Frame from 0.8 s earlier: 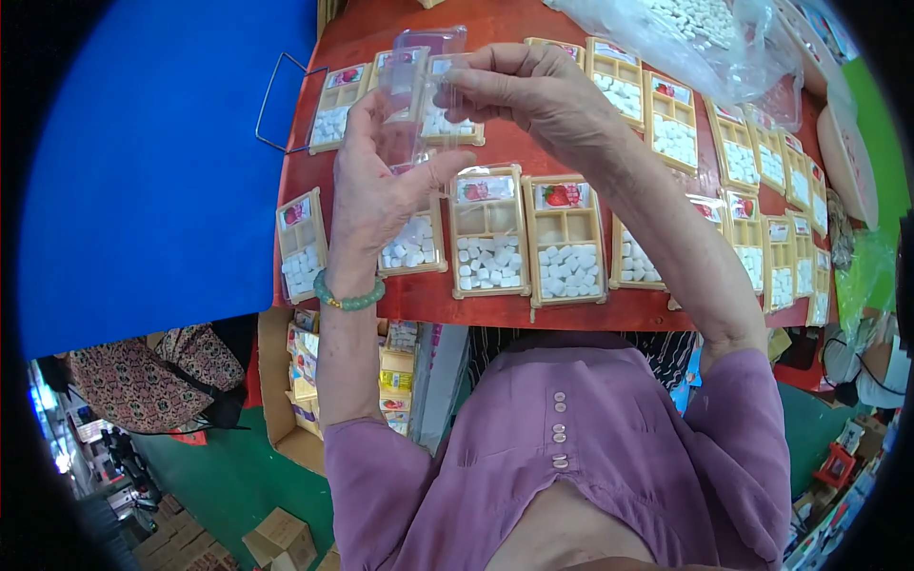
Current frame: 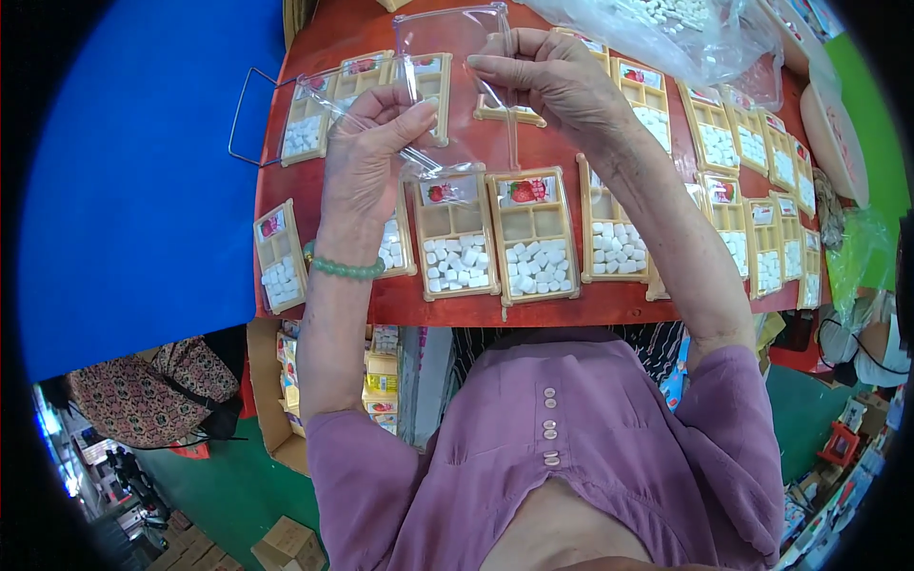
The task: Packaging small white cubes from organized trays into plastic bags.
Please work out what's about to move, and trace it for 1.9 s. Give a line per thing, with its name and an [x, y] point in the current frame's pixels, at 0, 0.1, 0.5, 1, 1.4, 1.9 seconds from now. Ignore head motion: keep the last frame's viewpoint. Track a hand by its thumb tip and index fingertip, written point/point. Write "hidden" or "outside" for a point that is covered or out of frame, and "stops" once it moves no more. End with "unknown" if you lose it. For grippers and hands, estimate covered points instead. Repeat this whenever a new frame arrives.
clear plastic tray lid: [464, 89] [503, 63] [773, 94] [808, 193] [806, 180] [795, 182]
clear plastic tray lid: [446, 91] [440, 79] [430, 75] [488, 83] [544, 91] [532, 121]
clear plastic tray lid: [371, 128] [375, 120] [354, 119] [415, 112] [452, 107] [439, 123]
left hand: [423, 112]/[418, 94] [421, 111]/[417, 95] [395, 117]/[388, 100] [455, 101]/[446, 86] [505, 98]/[500, 83] [497, 117]/[497, 103]
right hand: [471, 62]/[473, 74] [472, 59]/[485, 83] [716, 86]/[715, 80] [821, 214]/[821, 215] [811, 161]/[805, 148] [593, 101]/[568, 99]

